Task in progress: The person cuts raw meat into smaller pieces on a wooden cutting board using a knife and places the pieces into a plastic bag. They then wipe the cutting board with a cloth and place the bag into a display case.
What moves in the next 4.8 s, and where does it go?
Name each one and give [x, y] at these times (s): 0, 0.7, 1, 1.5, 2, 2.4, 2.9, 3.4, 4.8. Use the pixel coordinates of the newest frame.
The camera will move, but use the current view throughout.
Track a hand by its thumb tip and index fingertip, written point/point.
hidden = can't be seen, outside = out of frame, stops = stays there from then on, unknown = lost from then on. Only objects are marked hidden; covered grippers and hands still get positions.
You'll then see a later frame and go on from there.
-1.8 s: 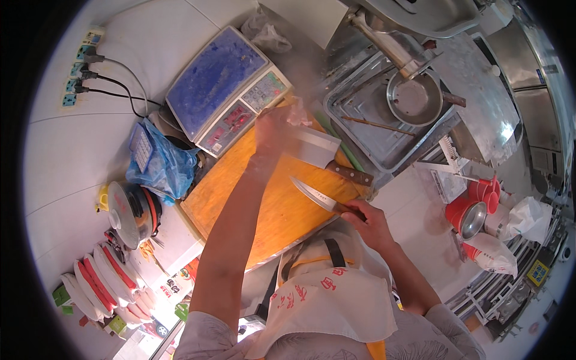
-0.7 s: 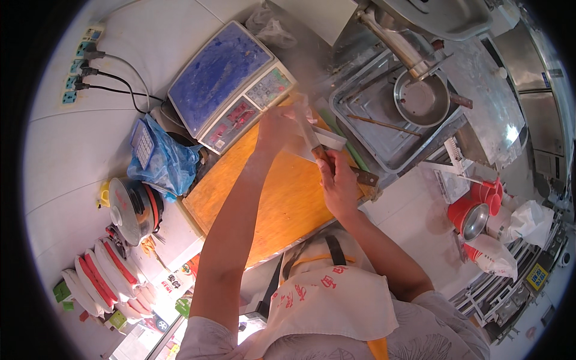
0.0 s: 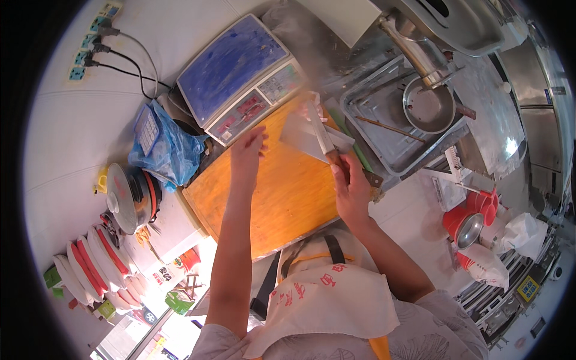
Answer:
pointed knife with wooden handle: [328, 148] [291, 187] stops
cleaver with dark handle: [314, 141] [314, 141] [314, 141] [323, 143] [378, 150] [390, 134] [390, 138] stops
green spatula with white tip: [356, 152] [356, 152] [356, 152] [356, 152] [356, 152] [356, 152] [356, 152] [357, 148] [354, 138]
left hand: [261, 138]/[264, 129] [287, 226]/[288, 220] [306, 225]/[308, 220] [298, 229]/[300, 224] [308, 223]/[310, 218] [323, 208]/[325, 203] [337, 147]/[331, 146] [338, 143]/[331, 143] [311, 191]/[310, 190]
right hand: [335, 168]/[340, 159] [384, 197]/[384, 193] [375, 154]/[375, 153] [358, 173]/[361, 161] [393, 196]/[401, 183] [403, 177]/[410, 167] [372, 171]/[372, 170] [371, 165]/[370, 165] [370, 188]/[375, 183]

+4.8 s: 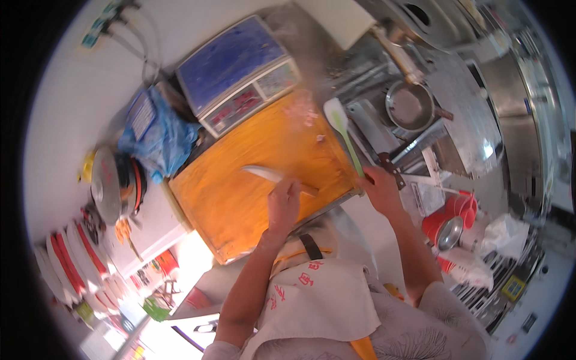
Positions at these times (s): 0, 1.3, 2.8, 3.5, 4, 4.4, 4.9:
green spatula with white tip: [345, 133] [290, 243] [283, 235] hidden hidden hidden hidden
dark wooden drawer: hidden [282, 220] [285, 237] hidden hidden hidden hidden
thin plastic bag with handles: [292, 26] [292, 26] [292, 26] [292, 26] [292, 26] [297, 20] [315, 58]
left hand: [300, 183]/[299, 183] [283, 218]/[279, 211] [304, 254]/[304, 248] [278, 236]/[281, 232] [258, 265]/[262, 265] [276, 281]/[280, 280] [281, 267]/[284, 266]
right hand: [357, 182]/[361, 178] [327, 260]/[327, 260] [313, 241]/[314, 242] [330, 240]/[333, 241] [335, 137]/[332, 134] [308, 45]/[304, 39] [341, 80]/[348, 75]

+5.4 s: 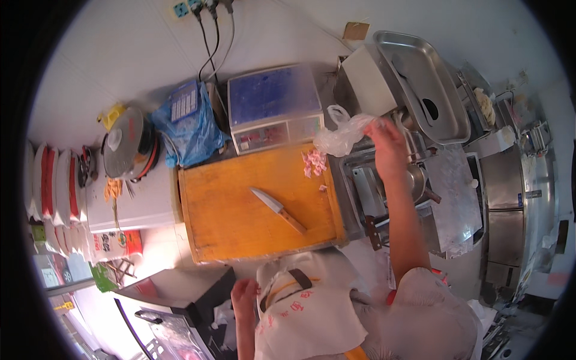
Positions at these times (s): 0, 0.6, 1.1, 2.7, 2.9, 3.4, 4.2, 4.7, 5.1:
thin plastic bag with handles: [343, 133] [313, 265] [273, 256] [217, 290] [220, 284] [213, 307] [248, 281] [239, 281] [273, 245]
piece of ginger: hidden [317, 191] [318, 185] [198, 290] [201, 280] [200, 271] hidden hidden hidden
left hand: [252, 281]/[255, 281] [307, 263]/[314, 248] [250, 272]/[253, 261] [212, 285]/[204, 259] [212, 275]/[208, 260] [210, 274]/[207, 256] [267, 277]/[260, 270] [254, 254]/[250, 251] [253, 263]/[259, 253]
right hand: [377, 125]/[367, 125] [352, 290]/[349, 285] [311, 189]/[327, 182] [221, 263]/[210, 254] [237, 276]/[219, 258] [235, 292]/[209, 246] [263, 253]/[254, 243] [255, 273]/[234, 263] [283, 235]/[276, 221]

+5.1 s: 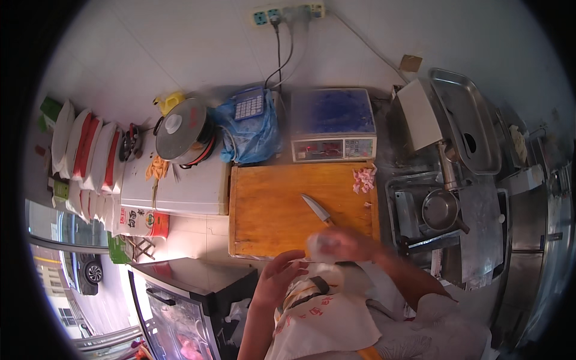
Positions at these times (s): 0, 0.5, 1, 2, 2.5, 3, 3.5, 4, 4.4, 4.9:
thin plastic bag with handles: [320, 247] [381, 123] hidden hidden hidden hidden hidden hidden hidden hidden
left hand: [293, 263]/[299, 255] [295, 291]/[300, 290] [310, 296]/[316, 298] outside outside outside outside outside outside outside
right hand: [326, 243]/[321, 229] [382, 124]/[389, 123] [348, 197]/[350, 192] outside/[301, 357] [296, 346]/[291, 344] [301, 347]/[302, 343] [320, 359]/[318, 357] outside outside outside

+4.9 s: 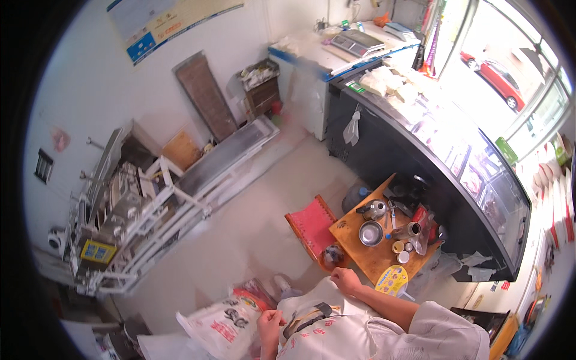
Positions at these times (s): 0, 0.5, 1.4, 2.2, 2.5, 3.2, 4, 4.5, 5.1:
small clear plastic bag: hidden hidden hidden [245, 80] [245, 80] [238, 66] [258, 51] [249, 68] [226, 101]
left hand: [279, 312]/[281, 315] [234, 258]/[235, 262] [241, 158]/[241, 160] [253, 123]/[253, 126] [251, 98]/[251, 96] [228, 72]/[228, 73] [252, 62]/[247, 61] [247, 80]/[243, 83] [224, 113]/[223, 115]
right hand: [332, 280]/[334, 278] [303, 250]/[308, 254] [296, 173]/[298, 178] [303, 74]/[307, 65] [300, 71]/[303, 59] [300, 71]/[303, 58] [277, 57]/[276, 49] [256, 72]/[253, 75] [227, 97]/[212, 101]

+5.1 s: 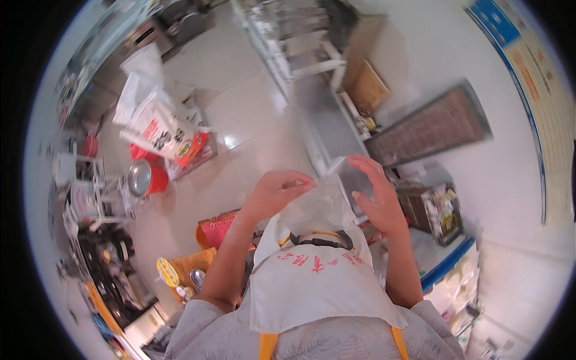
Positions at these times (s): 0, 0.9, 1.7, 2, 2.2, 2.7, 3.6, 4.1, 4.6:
small clear plastic bag: [320, 200] [173, 147] [108, 199] [94, 230] [94, 242] [85, 265] [102, 305] [102, 311] [102, 314]
left hand: [309, 189]/[313, 186] [175, 154]/[179, 153] [109, 210]/[109, 213] [98, 216]/[101, 219] [100, 238]/[102, 237] [97, 281]/[97, 280] [110, 319]/[111, 319] [110, 322]/[110, 321] [110, 324]/[111, 324]
right hand: [353, 194]/[347, 167] [186, 135]/[187, 138] [112, 184]/[115, 181] [102, 215]/[103, 211] [100, 232]/[101, 228] [81, 249]/[84, 251] [92, 288]/[90, 287] [97, 285]/[93, 284] [95, 284]/[94, 284]

